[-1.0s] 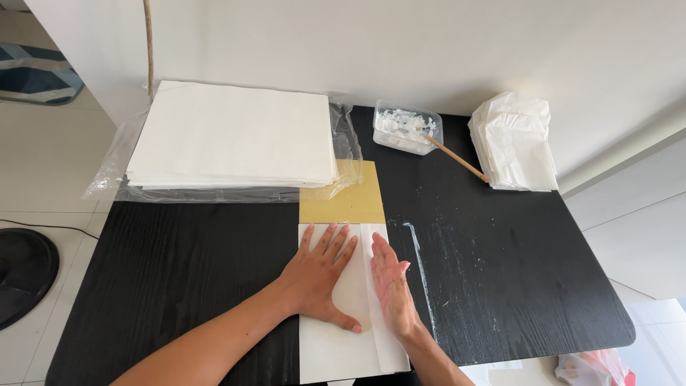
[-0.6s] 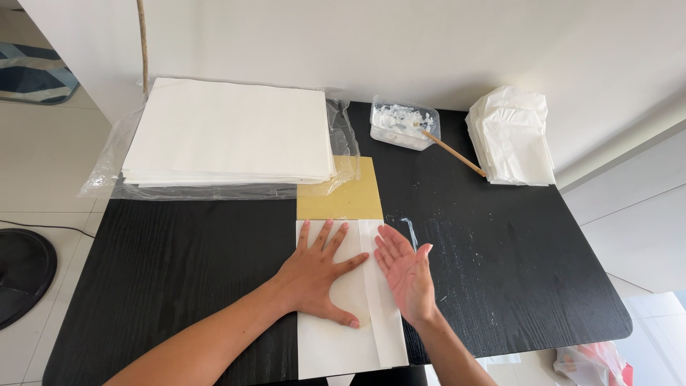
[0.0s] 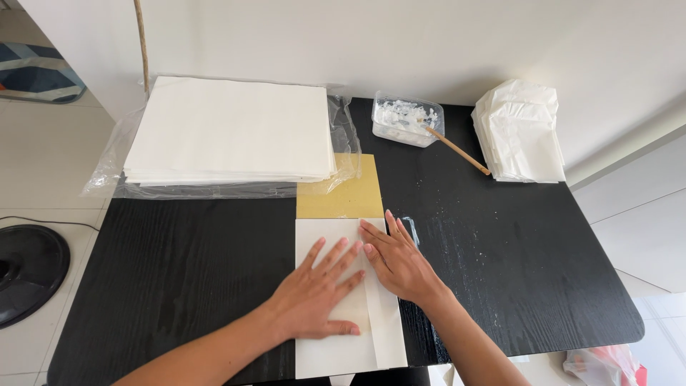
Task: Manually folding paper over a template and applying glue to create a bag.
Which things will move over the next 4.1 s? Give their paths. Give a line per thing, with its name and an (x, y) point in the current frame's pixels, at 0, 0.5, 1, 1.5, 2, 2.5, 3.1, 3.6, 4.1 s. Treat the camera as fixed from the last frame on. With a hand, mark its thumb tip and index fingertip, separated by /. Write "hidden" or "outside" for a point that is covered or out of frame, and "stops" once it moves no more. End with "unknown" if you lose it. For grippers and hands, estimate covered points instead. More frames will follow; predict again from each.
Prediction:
left hand: (362, 334)/(366, 271) outside/(379, 352) (372, 323)/(367, 274) (368, 282)/(363, 242) (363, 365)/(382, 340) (353, 370)/(372, 361) outside/(377, 342) outside/(377, 368) outside/(366, 336)
right hand: (367, 248)/(361, 228) (369, 280)/(368, 244) (371, 345)/(380, 286) (385, 378)/(373, 297) (376, 264)/(363, 242) (368, 284)/(361, 251) (387, 343)/(370, 309) (373, 271)/(362, 243) (370, 287)/(369, 246)

